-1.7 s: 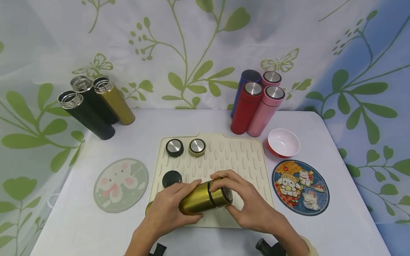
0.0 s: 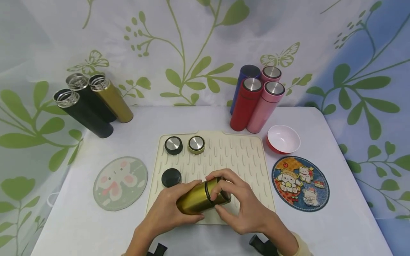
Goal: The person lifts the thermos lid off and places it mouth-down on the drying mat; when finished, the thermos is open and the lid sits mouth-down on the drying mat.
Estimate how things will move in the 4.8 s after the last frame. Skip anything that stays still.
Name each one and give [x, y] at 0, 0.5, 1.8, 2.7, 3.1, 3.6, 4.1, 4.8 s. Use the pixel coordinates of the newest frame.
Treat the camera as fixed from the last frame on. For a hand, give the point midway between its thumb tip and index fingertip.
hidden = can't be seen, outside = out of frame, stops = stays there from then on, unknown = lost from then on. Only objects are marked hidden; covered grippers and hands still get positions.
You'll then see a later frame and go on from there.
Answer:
gold thermos body: [183, 202] [182, 202] [159, 189] [126, 165] [119, 151] [109, 132] [109, 120] [107, 114]
gold thermos lid: [218, 191] [217, 191] [216, 174] [197, 175] stops
left hand: [206, 200] [205, 201] [169, 189] [136, 163] [122, 150] [110, 130] [108, 116] [105, 109]
right hand: [217, 202] [211, 192] [213, 177] [197, 177] [203, 176] [241, 185] [259, 194] [258, 201]

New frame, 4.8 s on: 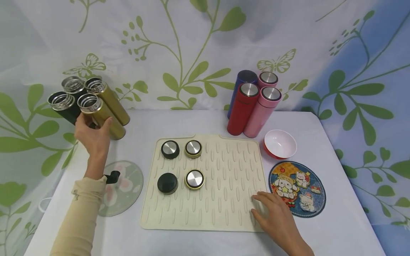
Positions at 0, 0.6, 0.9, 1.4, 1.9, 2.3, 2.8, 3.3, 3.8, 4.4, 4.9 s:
red thermos body: [240, 114] [240, 114] [240, 114] [240, 114] [240, 114] [240, 114] [241, 115] [240, 117] [234, 123] [227, 148] [197, 168]
red thermos lid: [249, 92] [249, 92] [249, 92] [249, 92] [249, 92] [249, 92] [248, 93] [247, 97] [237, 106] [232, 125] [218, 154]
left hand: [100, 112] [97, 115] [97, 115] [124, 129] [183, 128] [214, 118] [241, 111] [243, 111] [240, 118] [234, 143] [209, 166]

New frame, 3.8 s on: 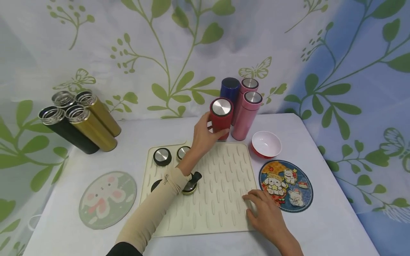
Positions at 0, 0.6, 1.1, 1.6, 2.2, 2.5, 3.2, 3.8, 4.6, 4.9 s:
red thermos body: [221, 126] [214, 147] [187, 168] [174, 192] [170, 201] [171, 201] [170, 205] [168, 199] [170, 201] [171, 201]
red thermos lid: [222, 110] [215, 123] [204, 151] [205, 181] [212, 193] stops
left hand: [226, 121] [219, 141] [198, 165] [188, 189] [192, 197] [192, 199] [191, 202] [191, 198] [193, 199] [193, 200]
right hand: [248, 205] [248, 206] [246, 206] [245, 205] [218, 186] [208, 189] [207, 192] [207, 193] [205, 200] [204, 201]

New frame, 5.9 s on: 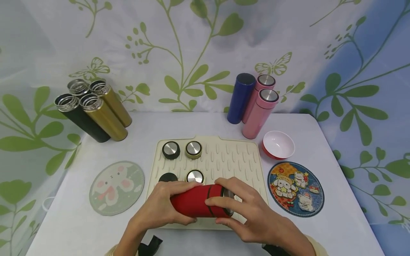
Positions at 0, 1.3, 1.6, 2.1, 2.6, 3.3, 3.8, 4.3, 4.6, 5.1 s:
right hand: [213, 214] [215, 209] [216, 191] [214, 199] [215, 190] [216, 205] [217, 208] [213, 188] [212, 193] [213, 203]

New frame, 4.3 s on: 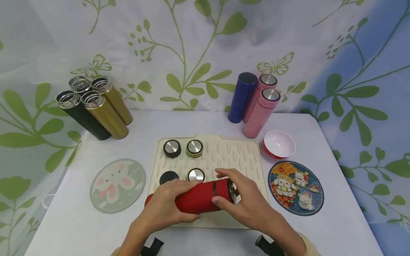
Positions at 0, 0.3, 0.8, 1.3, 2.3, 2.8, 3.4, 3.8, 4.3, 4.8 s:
red thermos body: [181, 200] [181, 199] [181, 199] [183, 196] [142, 168] [141, 166] [140, 165] [138, 154] [131, 128] [132, 107]
red thermos lid: [225, 193] [227, 194] [225, 193] [237, 178] [220, 153] [216, 149] stops
left hand: [204, 200] [204, 201] [203, 200] [192, 197] [148, 168] [147, 165] [146, 163] [142, 152] [133, 126] [133, 103]
right hand: [215, 187] [215, 192] [216, 201] [231, 178] [218, 152] [215, 149] [226, 156] [246, 177] [254, 203] [253, 205]

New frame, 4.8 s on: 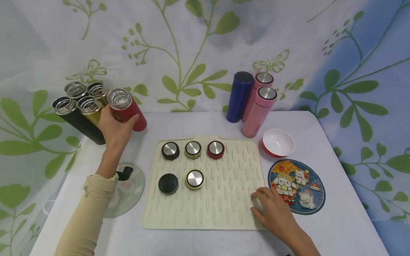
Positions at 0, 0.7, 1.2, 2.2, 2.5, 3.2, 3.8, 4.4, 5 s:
left hand: [129, 107] [124, 101] [124, 99] [136, 115] [158, 117] [219, 108] [238, 100] [240, 98] [235, 100]

